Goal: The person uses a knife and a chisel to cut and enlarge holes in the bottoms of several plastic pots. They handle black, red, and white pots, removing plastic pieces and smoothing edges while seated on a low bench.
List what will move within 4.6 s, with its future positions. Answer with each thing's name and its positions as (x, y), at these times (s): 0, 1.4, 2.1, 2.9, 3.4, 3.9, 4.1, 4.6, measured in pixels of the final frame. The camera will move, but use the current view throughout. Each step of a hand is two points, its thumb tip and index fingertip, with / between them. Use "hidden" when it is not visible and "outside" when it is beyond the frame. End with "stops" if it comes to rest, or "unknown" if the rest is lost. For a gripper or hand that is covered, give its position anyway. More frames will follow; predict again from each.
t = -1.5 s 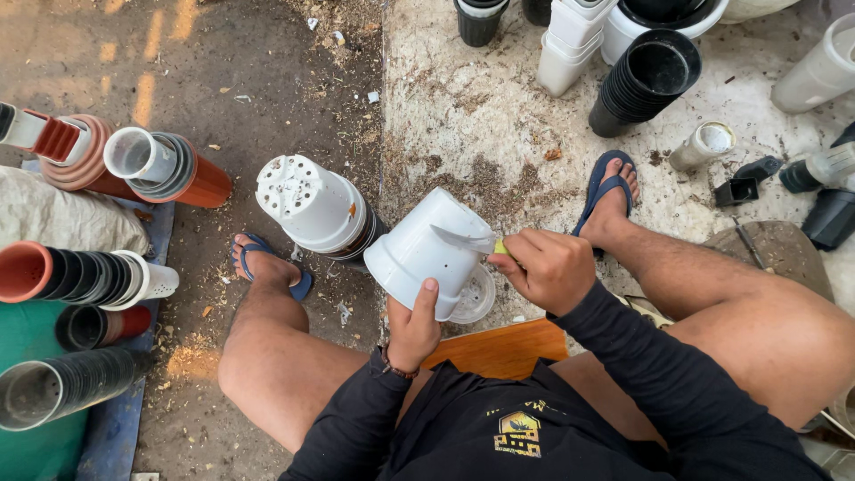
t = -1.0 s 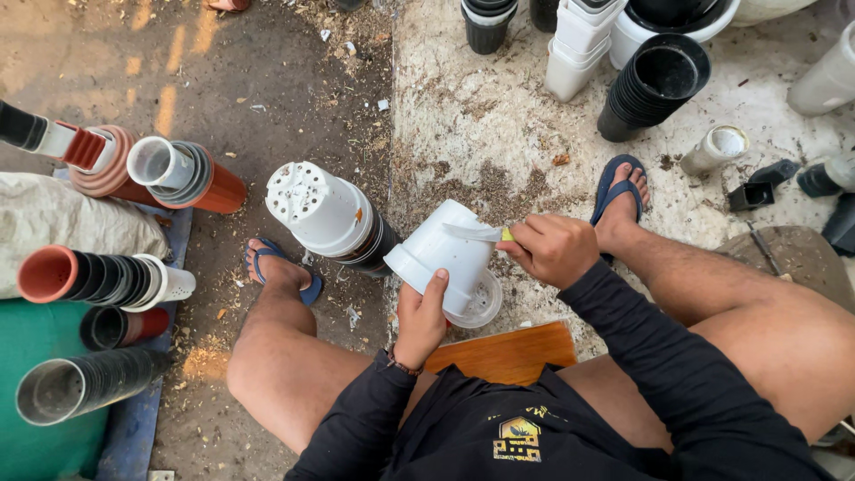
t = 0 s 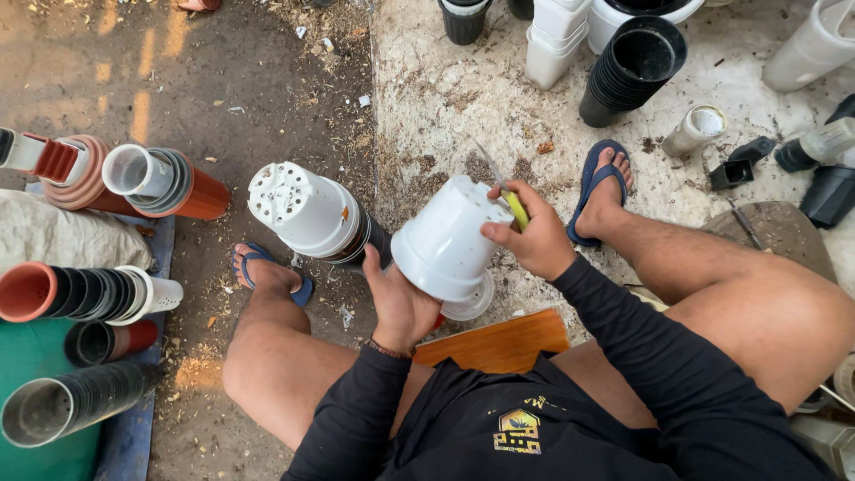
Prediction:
knife with yellow-green handle: (508, 194) (510, 192) (508, 194) (506, 199) (476, 253) (472, 252) (476, 249) (498, 238)
left hand: (384, 246)/(431, 230) (430, 273)/(428, 244) (395, 245)/(406, 221) (427, 262)/(438, 238) (448, 270)/(454, 256) (452, 270)/(453, 258) (451, 272)/(453, 259) (449, 275)/(444, 254)
right hand: (485, 230)/(493, 196) (486, 230)/(493, 193) (477, 243)/(490, 193) (465, 247)/(492, 188) (482, 260)/(496, 253) (470, 266)/(497, 264) (490, 239)/(507, 238) (499, 248)/(515, 248)

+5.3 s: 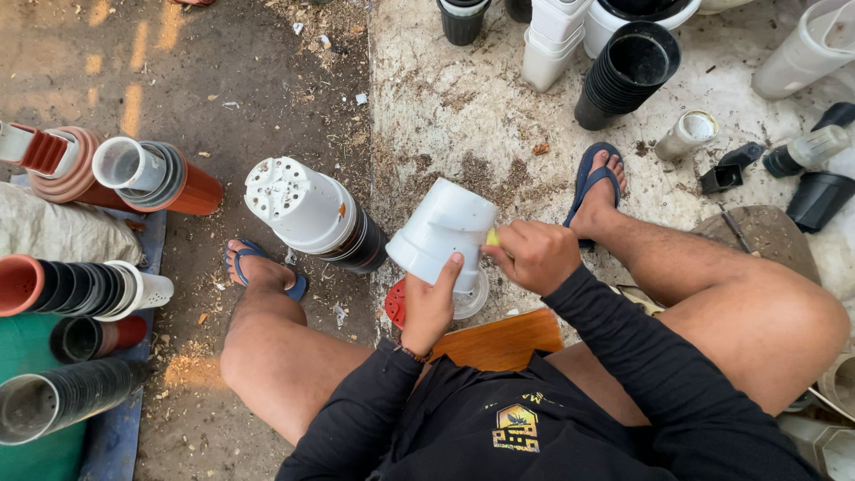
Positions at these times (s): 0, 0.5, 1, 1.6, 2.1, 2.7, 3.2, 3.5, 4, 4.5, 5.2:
white plastic pot with side holes: (444, 234) (435, 213) (440, 227) (430, 232) (429, 235) (430, 229) (453, 229) (450, 240) (435, 225) (433, 236) (449, 242)
knife with yellow-green handle: (486, 237) (511, 221) (474, 283) (453, 294) (458, 298) (456, 291) (527, 234) (524, 241) (467, 280) (456, 291) (456, 281)
left hand: (456, 261)/(456, 249) (440, 257)/(427, 236) (422, 276)/(432, 256) (418, 279)/(435, 270) (410, 275)/(439, 277) (408, 275)/(438, 269) (451, 288)/(446, 258) (422, 269)/(438, 252) (411, 272)/(433, 255) (412, 277)/(436, 275) (430, 280)/(449, 268)
right hand: (494, 236)/(511, 234) (521, 231)/(507, 231) (478, 291)/(469, 262) (457, 309)/(449, 275) (463, 307)/(450, 277) (460, 304)/(450, 273) (511, 244)/(525, 203) (495, 255)/(500, 223) (467, 292)/(457, 256) (456, 308)/(449, 269) (455, 295)/(446, 256)

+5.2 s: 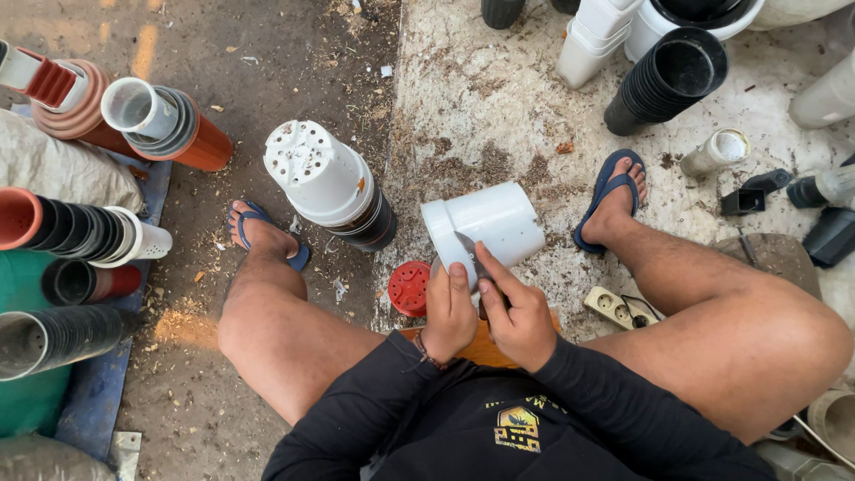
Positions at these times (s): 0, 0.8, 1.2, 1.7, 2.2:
white plastic pot with side holes: (482, 230) (478, 217) (483, 215) (491, 212) (474, 230)
knife with yellow-green handle: (485, 271) (508, 270) (514, 260) (618, 214) (573, 232)
left hand: (459, 268)/(476, 256) (470, 268)/(490, 260) (479, 269)/(496, 255) (481, 275)/(487, 253) (468, 264)/(474, 248)
right hand: (482, 286)/(478, 244) (485, 268)/(488, 245) (491, 262)/(494, 254) (587, 205)/(589, 188) (536, 233)/(541, 217)

